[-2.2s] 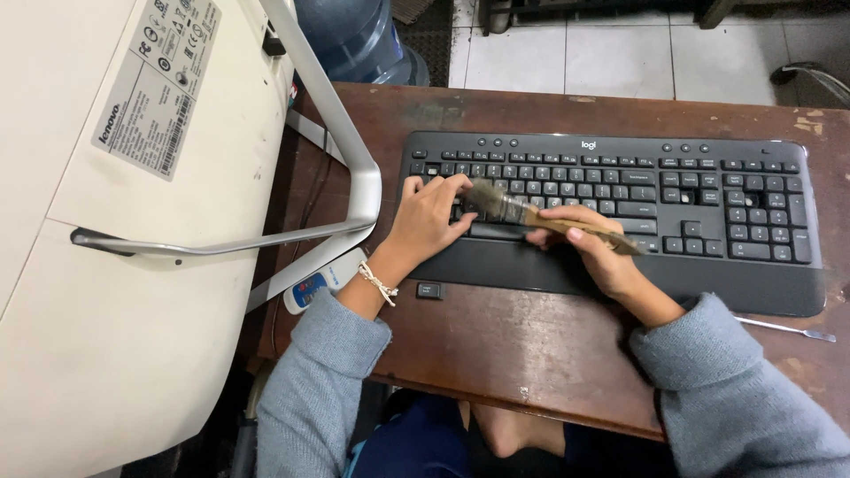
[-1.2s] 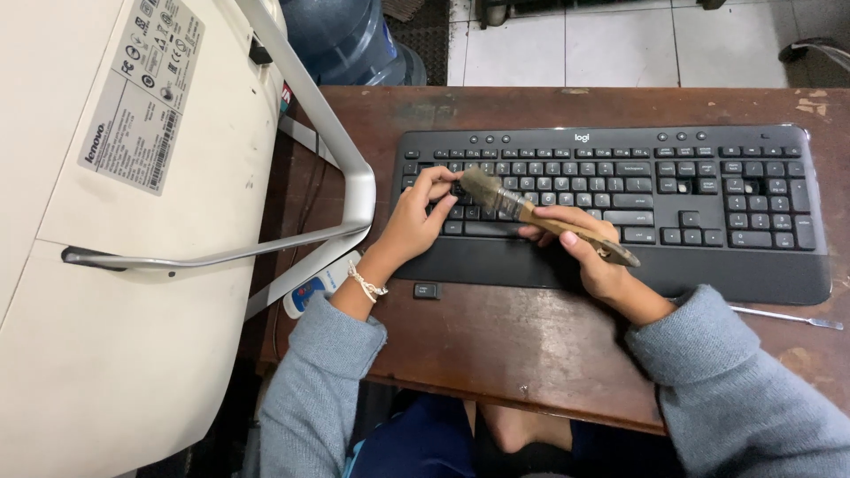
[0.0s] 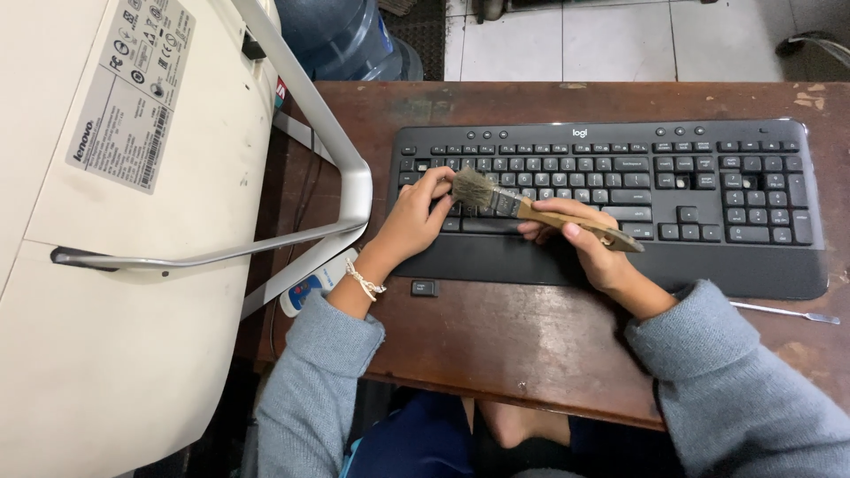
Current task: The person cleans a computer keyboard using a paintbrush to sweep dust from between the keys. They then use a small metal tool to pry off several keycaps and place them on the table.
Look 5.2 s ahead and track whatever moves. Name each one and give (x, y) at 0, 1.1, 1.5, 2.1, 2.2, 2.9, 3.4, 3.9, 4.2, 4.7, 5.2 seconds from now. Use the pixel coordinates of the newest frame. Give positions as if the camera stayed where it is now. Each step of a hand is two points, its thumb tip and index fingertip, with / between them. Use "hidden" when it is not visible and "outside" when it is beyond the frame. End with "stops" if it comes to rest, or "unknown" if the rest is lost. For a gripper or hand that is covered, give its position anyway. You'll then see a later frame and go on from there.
wooden-handled paintbrush: (539, 212) (550, 196) (549, 199) (549, 202) (550, 203) (550, 208) (548, 205) (545, 207) (548, 202) (512, 252) (511, 257)
wide black keycap: (422, 287) (422, 287) (422, 287) (422, 287) (422, 287) (422, 287) (422, 287) (425, 288) (439, 257) (450, 221) (460, 186)
left hand: (450, 200)/(456, 179) (447, 198)/(450, 181) (445, 198)/(446, 196) (447, 198)/(447, 197) (446, 197)/(445, 198) (447, 214)/(452, 198) (425, 281)/(432, 247) (426, 306)/(419, 287) (445, 277)/(449, 239) (478, 198)/(457, 165) (465, 196)/(445, 165)
right hand: (567, 226)/(532, 205) (568, 209)/(545, 184) (567, 212)/(544, 189) (568, 215)/(543, 189) (567, 214)/(541, 190) (566, 219)/(541, 194) (563, 215)/(540, 195) (559, 217)/(536, 198) (560, 214)/(543, 188) (519, 280)/(499, 253) (529, 285)/(504, 257)

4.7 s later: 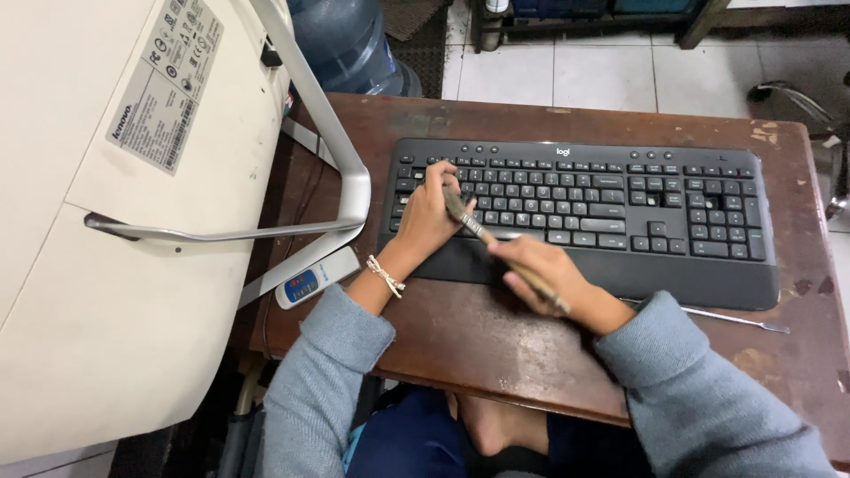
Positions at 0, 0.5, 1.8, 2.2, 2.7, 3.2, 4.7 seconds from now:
wooden-handled paintbrush: (499, 248) (498, 253) (509, 239) (515, 228) (504, 248) (513, 237) (523, 222)
wide black keycap: (444, 221) (454, 191) (450, 187) (449, 194) hidden hidden (405, 195)
left hand: (470, 203)/(453, 171) (458, 200)/(442, 170) (458, 197)/(434, 173) (455, 198)/(458, 178) (458, 208)/(458, 184) (450, 206)/(459, 182) (405, 201)/(411, 190)
right hand: (504, 274)/(487, 250) (513, 279)/(492, 253) (519, 259)/(498, 233) (525, 258)/(508, 226) (515, 271)/(492, 245) (528, 259)/(505, 235) (533, 239)/(516, 218)

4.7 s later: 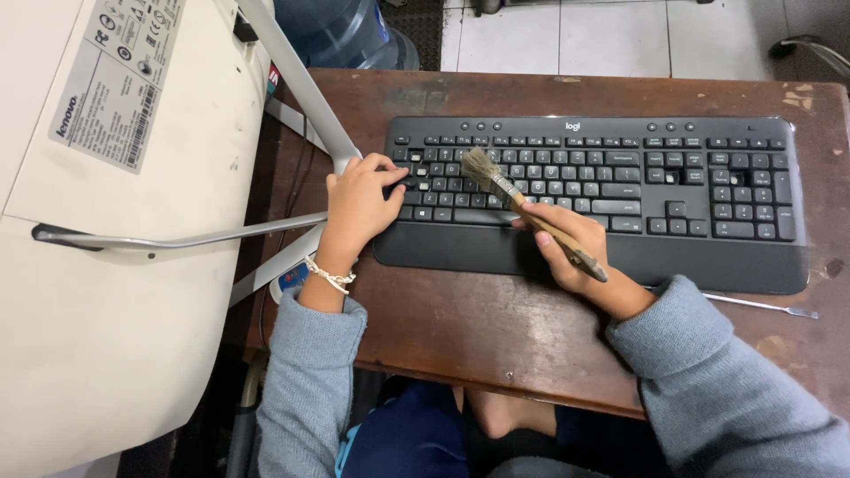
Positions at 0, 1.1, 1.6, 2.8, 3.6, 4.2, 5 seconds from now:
wooden-handled paintbrush: (529, 211) (527, 216) (527, 216) (526, 219) (528, 224) (647, 109) (651, 134)
black Logitech keyboard: (588, 200) (588, 200) (588, 200) (588, 200) (588, 200) (587, 201) (590, 226)
wide black keycap: (400, 182) (396, 181) (397, 182) (405, 184) (406, 201) stops
left hand: (400, 189)/(407, 176) (397, 187)/(405, 170) (397, 186)/(408, 173) (404, 187)/(411, 180) (433, 219)/(426, 180) (419, 205)/(393, 166) (424, 236)/(397, 197)
right hand: (541, 230)/(521, 207) (537, 233)/(515, 210) (536, 232)/(514, 209) (537, 234)/(516, 215) (536, 244)/(516, 222) (618, 142)/(632, 126) (622, 171)/(633, 152)

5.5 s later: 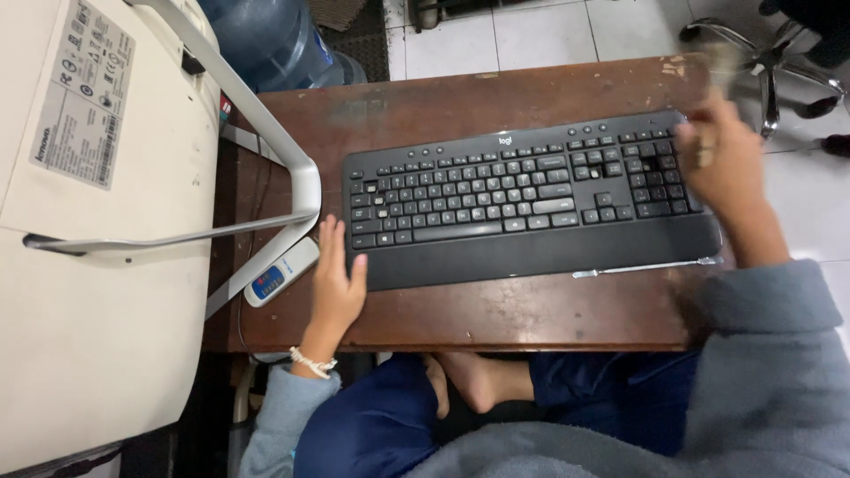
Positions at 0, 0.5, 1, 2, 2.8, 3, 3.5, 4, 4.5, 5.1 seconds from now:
wooden-handled paintbrush: (712, 113) (758, 163) (760, 151) (750, 158) (735, 156) (734, 131) (719, 102) (696, 70) (701, 47) (707, 53)
left hand: (361, 256)/(340, 223) (350, 276)/(350, 246) (349, 280)/(347, 251) (334, 287)/(341, 260) (336, 288)/(339, 256) (336, 282)/(343, 253) (330, 270)/(344, 249) (345, 260)/(348, 230) (334, 252)/(338, 224) (312, 166)/(333, 159)
right hand: (686, 127)/(690, 108) (741, 157)/(751, 162) (745, 146)/(754, 144) (743, 150)/(756, 148) (732, 160)/(750, 149) (731, 137)/(741, 125) (711, 121)/(739, 107) (697, 93)/(720, 87) (693, 69)/(718, 69) (709, 80)/(716, 78)

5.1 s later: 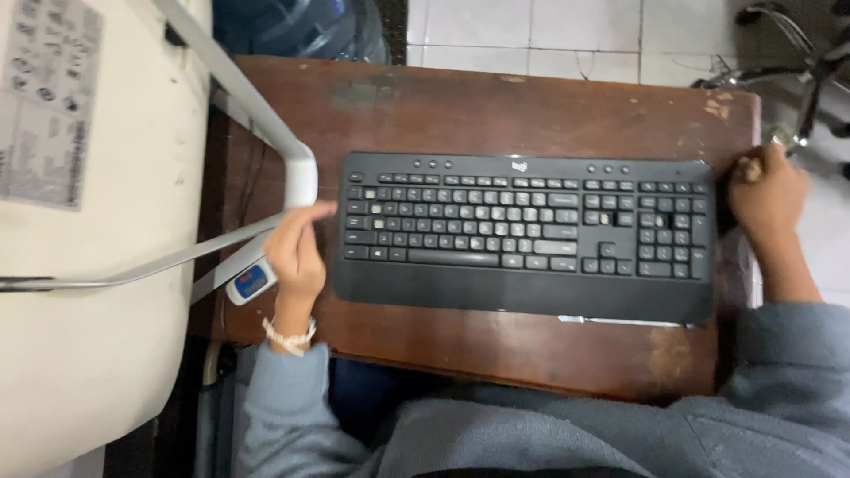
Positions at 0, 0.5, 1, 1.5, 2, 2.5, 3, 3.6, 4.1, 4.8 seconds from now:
wooden-handled paintbrush: (760, 159) (755, 126) (474, 303) (486, 321) stops
thin metal pry tool: (630, 321) (630, 321) (630, 321) (630, 321) (634, 323) (655, 333) (625, 325) (628, 323) (629, 322) (639, 330)
left hand: (308, 221)/(333, 211) (377, 164)/(389, 152) (360, 160)/(381, 150) (368, 159)/(383, 151) (432, 187)/(447, 173) (540, 223)/(557, 208) (537, 238)/(561, 235) stops
right hand: (747, 163)/(755, 161) (730, 148)/(732, 136) (495, 319)/(477, 318) (617, 321)/(616, 322) (614, 328)/(608, 334) (591, 328)/(564, 317) (663, 332)/(654, 338) (690, 339)/(686, 343) (682, 341)/(675, 335) (621, 349)/(585, 327)

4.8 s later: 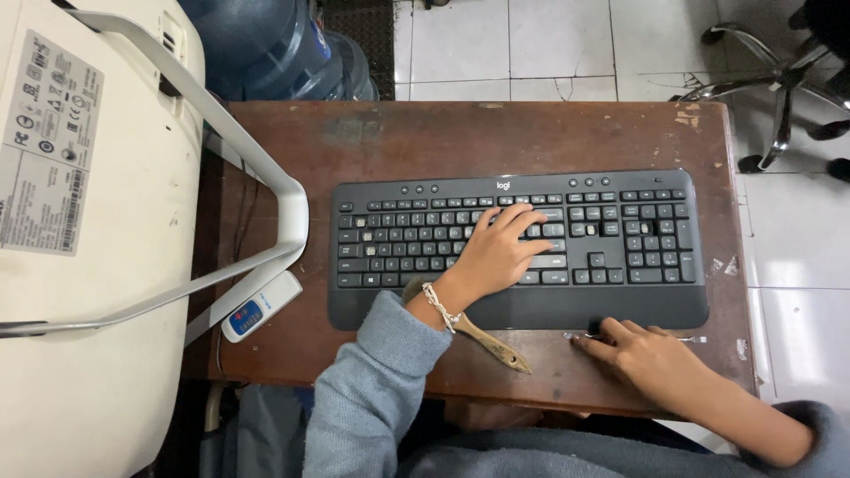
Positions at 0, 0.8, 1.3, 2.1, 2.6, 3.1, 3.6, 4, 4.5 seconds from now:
thin metal pry tool: (635, 337) (626, 323) (625, 264) (628, 260) (625, 261) (605, 255) (593, 263) (596, 255) (634, 247)
left hand: (529, 252)/(547, 249) (531, 236)/(536, 237) (530, 242)/(538, 245) (540, 248)/(533, 251) (540, 246)/(534, 252) (535, 244)/(545, 233) (535, 244)/(546, 226) stops
right hand: (619, 357)/(581, 337) (627, 340)/(629, 324) (642, 283)/(629, 259) (663, 279)/(643, 274) (656, 281)/(634, 267) (607, 261)/(613, 256) (599, 272)/(606, 275) (594, 259)/(609, 265) (649, 248)/(652, 263)

